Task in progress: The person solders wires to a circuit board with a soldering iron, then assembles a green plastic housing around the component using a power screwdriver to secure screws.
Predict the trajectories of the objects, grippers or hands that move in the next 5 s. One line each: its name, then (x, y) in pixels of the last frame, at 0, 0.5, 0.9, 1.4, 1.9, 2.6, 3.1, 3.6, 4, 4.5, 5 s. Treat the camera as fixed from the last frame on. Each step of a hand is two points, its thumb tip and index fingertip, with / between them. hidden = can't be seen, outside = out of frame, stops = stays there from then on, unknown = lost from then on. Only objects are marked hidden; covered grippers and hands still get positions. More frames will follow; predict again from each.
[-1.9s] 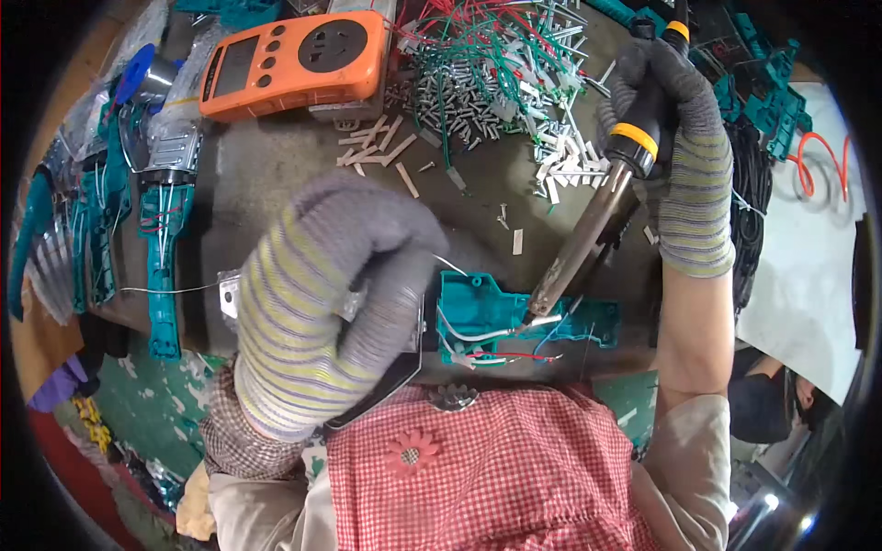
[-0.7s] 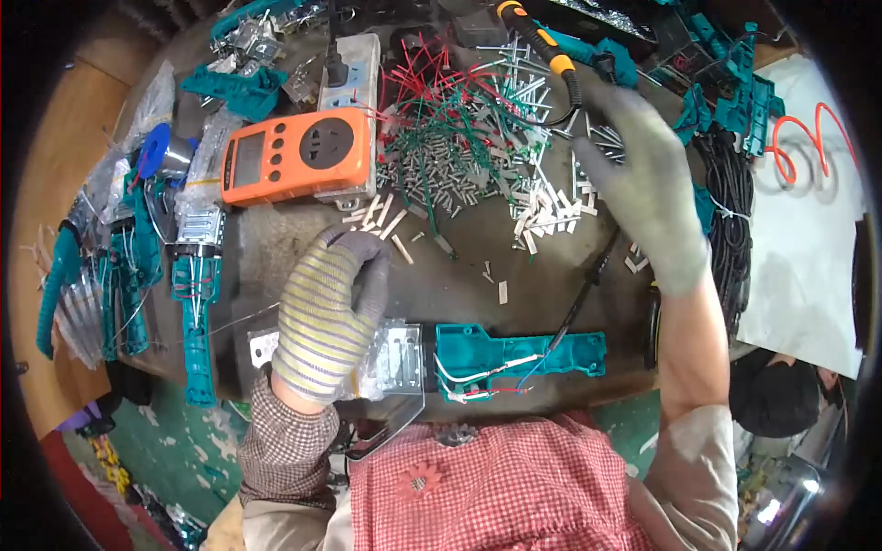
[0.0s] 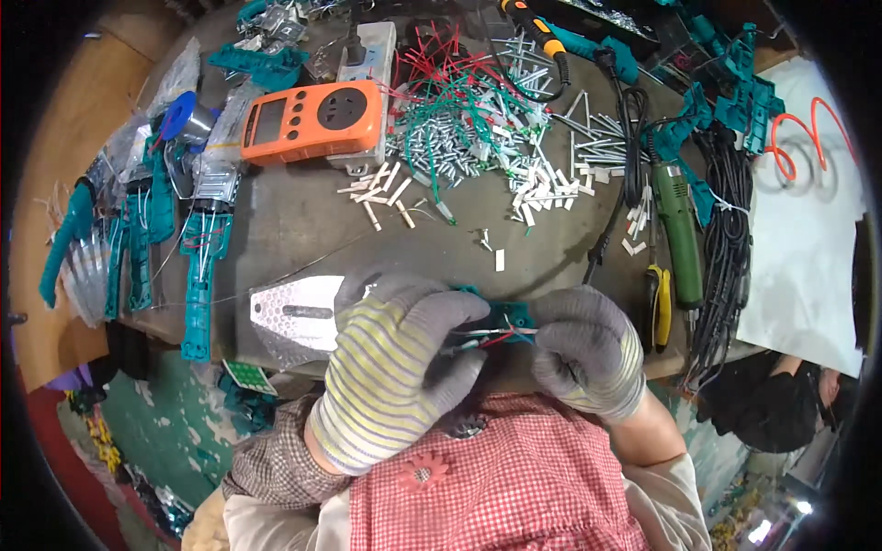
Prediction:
small white insulating sleeve: hidden hidden hidden hidden hidden hidden hidden hidden (559, 336) (545, 345) (527, 351)
black power cord: (597, 255) (598, 252) (588, 255) (591, 263) (599, 270) (600, 260) (545, 344) stops
left hand: (464, 362)/(475, 310) (464, 358)/(463, 345) (460, 353)/(457, 328) (461, 351)/(467, 323) (477, 406)/(470, 372) (494, 365)/(495, 361) (497, 359)/(488, 358) (500, 359)/(495, 354) (488, 358)/(495, 348) (497, 368)/(496, 356) (497, 368)/(497, 356)
right hand: (527, 346)/(539, 328) (523, 340)/(527, 316) (517, 338)/(519, 317) (511, 352)/(520, 327) (543, 394)/(550, 368) (543, 364)/(551, 345) (538, 205)/(541, 198) (548, 213)/(553, 195) (566, 341)/(568, 327) (555, 344)/(567, 325) (539, 354)/(541, 336)

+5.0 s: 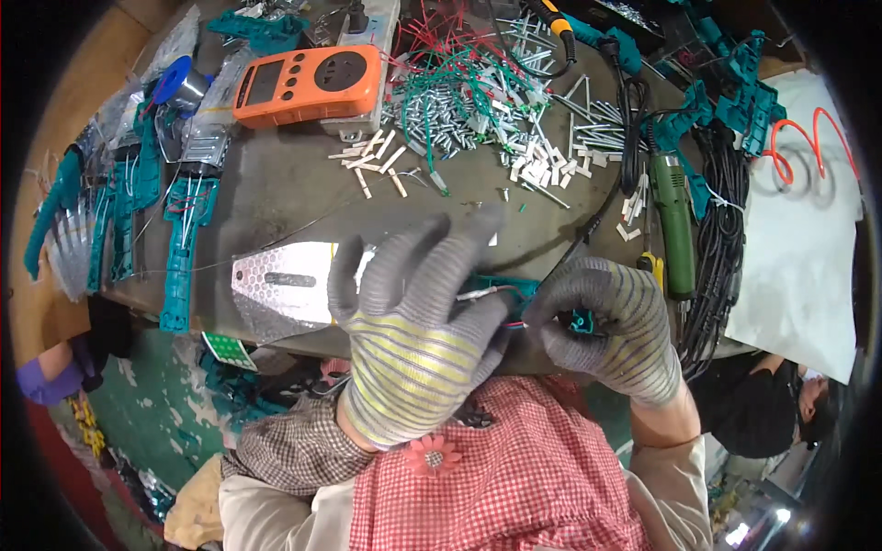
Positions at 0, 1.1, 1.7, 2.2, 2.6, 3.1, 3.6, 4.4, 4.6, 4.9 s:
teal handle housing with bubble-wrapped metal heating plate: (475, 292) (442, 300) (415, 253) (415, 253) (415, 253) (415, 253) (415, 253) (415, 253) (415, 253) (410, 244)
metal thermostat with thin probe: hidden hidden hidden (306, 21) (434, 92) (439, 157) (274, 259) (372, 203) (405, 186) (490, 247)
small white insulating sleeve: (525, 325) (467, 335) stops
left hand: (488, 346)/(490, 332) (349, 330)/(378, 242) (264, 27)/(275, 4) (314, 40)/outside (388, 118)/(397, 76) (447, 226)/(463, 118) (310, 256)/(300, 197) (496, 255)/(475, 108) (414, 246)/(480, 124) (341, 278)/(334, 184)
right hand: (533, 333)/(537, 313) (604, 250)/(585, 230) (604, 282)/(595, 257) (527, 250)/(504, 227) (536, 135)/(534, 95) (501, 170)/(513, 141) (704, 242)/(624, 268) (599, 180)/(541, 152) (567, 261)/(545, 176) (653, 288)/(646, 253)

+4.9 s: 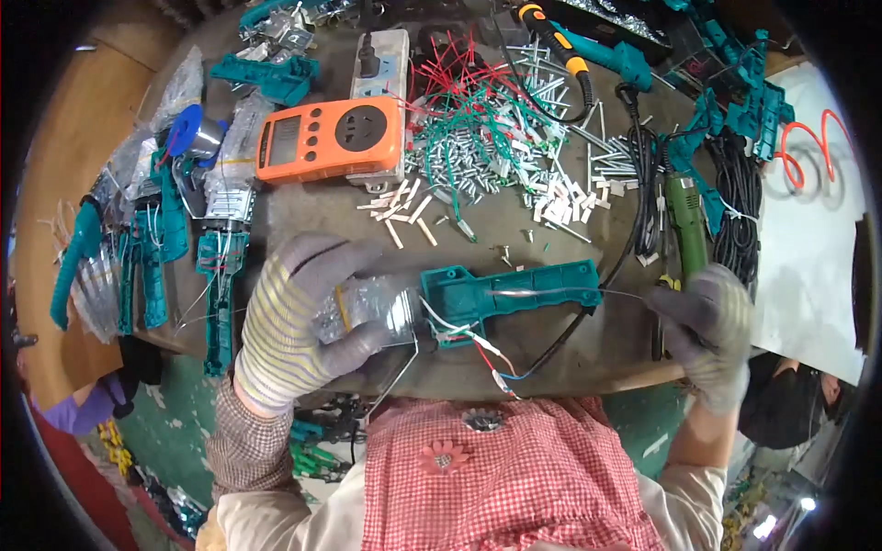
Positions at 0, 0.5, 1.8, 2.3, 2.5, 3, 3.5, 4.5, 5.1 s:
metal thermostat with thin probe: (517, 292) (567, 280) (470, 299) (471, 309) (472, 311) (469, 308) (463, 314) (511, 341) (495, 282)
left hand: (383, 334)/(367, 249) (384, 345)/(384, 273) (387, 347)/(380, 284) (346, 308)/(359, 293) (346, 308)/(360, 293) (339, 308)/(352, 291) (340, 308)/(352, 286) (438, 310)/(433, 293) (437, 317)/(446, 278)
right hand: (667, 321)/(660, 293) (690, 322)/(678, 299) (546, 317)/(525, 297) (550, 330)/(526, 306) (548, 326)/(527, 304) (542, 340)/(523, 321) (521, 337)/(511, 326) (531, 358)/(529, 330) (526, 282)/(513, 269)

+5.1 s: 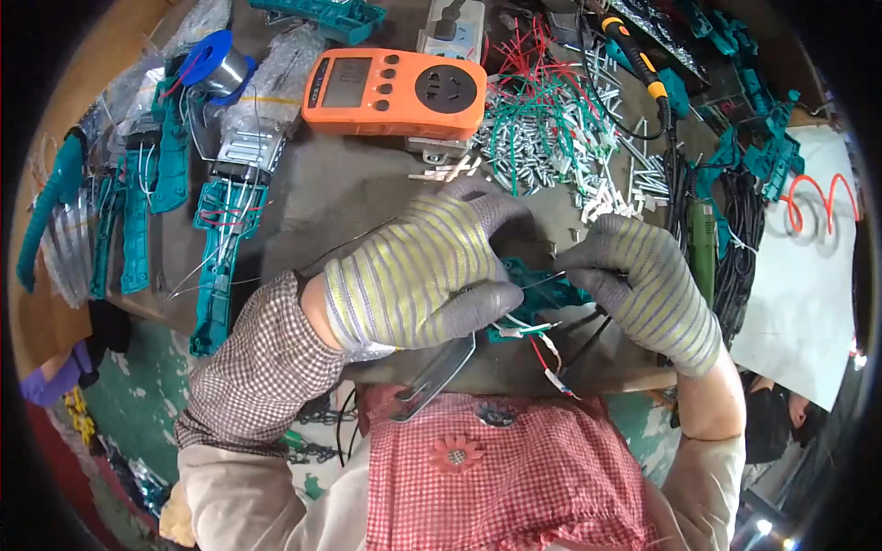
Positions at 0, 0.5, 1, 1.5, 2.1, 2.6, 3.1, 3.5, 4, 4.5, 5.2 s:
black and orange soldering iron: (615, 28) (615, 28) (615, 28) (615, 28) (615, 28) (615, 28) (615, 28) (615, 28) (615, 28) (615, 28) (759, 210)
teal handle housing with bubble-wrapped metal heating plate: (526, 291) (518, 277) (514, 326) (518, 303) (496, 296) stops
thin solder wire: (328, 253) (328, 253) (328, 253) (328, 253) (328, 253) (328, 253) (328, 253) (328, 253) (278, 292) (258, 284) (296, 358)
metal thermostat with thin probe: (551, 277) (551, 278) (551, 278) (551, 279) (533, 297) (534, 294) (527, 297) (510, 288) (523, 291) stops
left hand: (506, 307)/(510, 266) (499, 300)/(506, 266) (502, 313)/(493, 294) (495, 309)/(486, 283) (491, 305)/(493, 278) (500, 394)/(527, 348) (491, 393)/(518, 346) (493, 397)/(504, 372) (470, 281)/(489, 256) (481, 175)/(485, 145) (495, 375)/(502, 383)
right hand: (584, 281)/(571, 267) (539, 335)/(521, 322) (512, 277)/(507, 232) (543, 302)/(558, 261) (547, 312)/(532, 276) (559, 315)/(544, 275) (544, 321)/(523, 287) (529, 322)/(508, 279) (536, 325)/(521, 285) (686, 143)/(685, 105) (748, 205)/(758, 182)

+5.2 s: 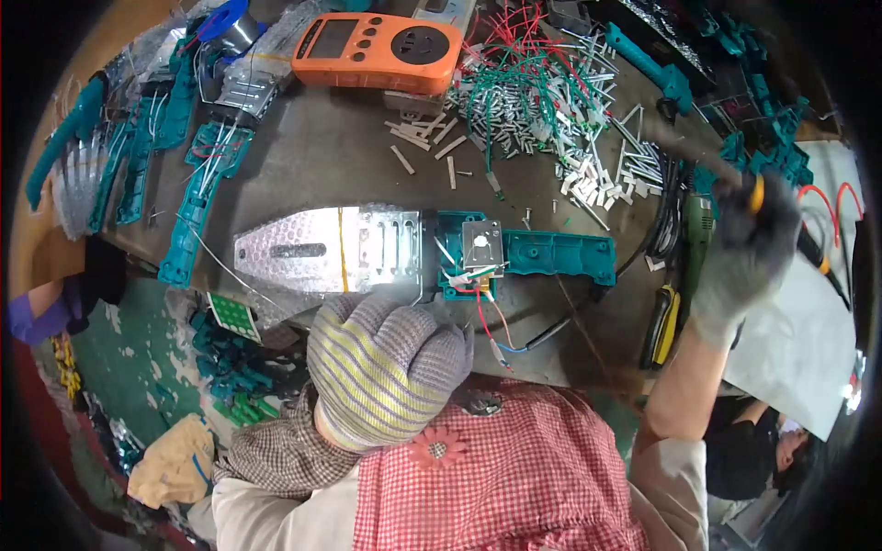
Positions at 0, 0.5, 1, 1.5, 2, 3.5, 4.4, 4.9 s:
black and orange soldering iron: (758, 194) (649, 299) (639, 297) (637, 297) (633, 297) (654, 301) (647, 304) (644, 300)
thin solder wire: (241, 281) (252, 290) (251, 289) (212, 259) (246, 259) (259, 265) (261, 262) (255, 268)
left hand: (450, 341)/(451, 345) (451, 341)/(458, 341) (451, 342)/(462, 338) (383, 297)/(384, 278) (468, 305)/(459, 290) (455, 332)/(459, 306) stops
right hand: (745, 185)/(756, 162) (701, 298)/(671, 274) (685, 292)/(660, 272) (690, 285)/(660, 269) (686, 285)/(651, 272) (701, 295)/(668, 281) (695, 299)/(663, 282) (694, 289)/(659, 277)

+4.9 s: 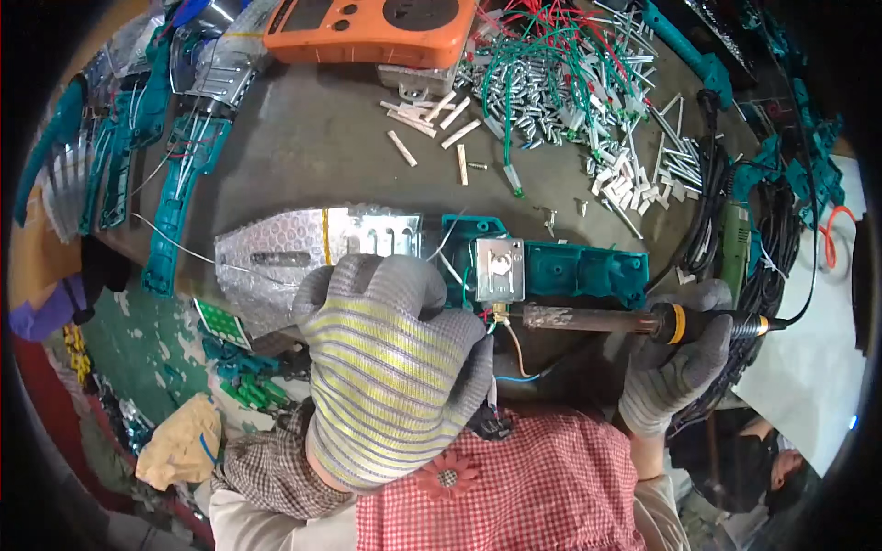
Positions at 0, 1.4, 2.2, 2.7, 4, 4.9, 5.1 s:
thin solder wire: (241, 270) (202, 255) (233, 314) (238, 308) (261, 318) stops
left hand: (464, 357)/(465, 324) (420, 259)/(433, 219) (458, 372)/(478, 358) (453, 354)/(479, 343) (495, 343)/(505, 350) stops
right hand: (731, 324)/(693, 300) (723, 320)/(688, 294) (721, 308)/(681, 289) (725, 306)/(681, 288) (719, 310)/(678, 289) (728, 336)/(693, 302) (726, 346)/(692, 308)

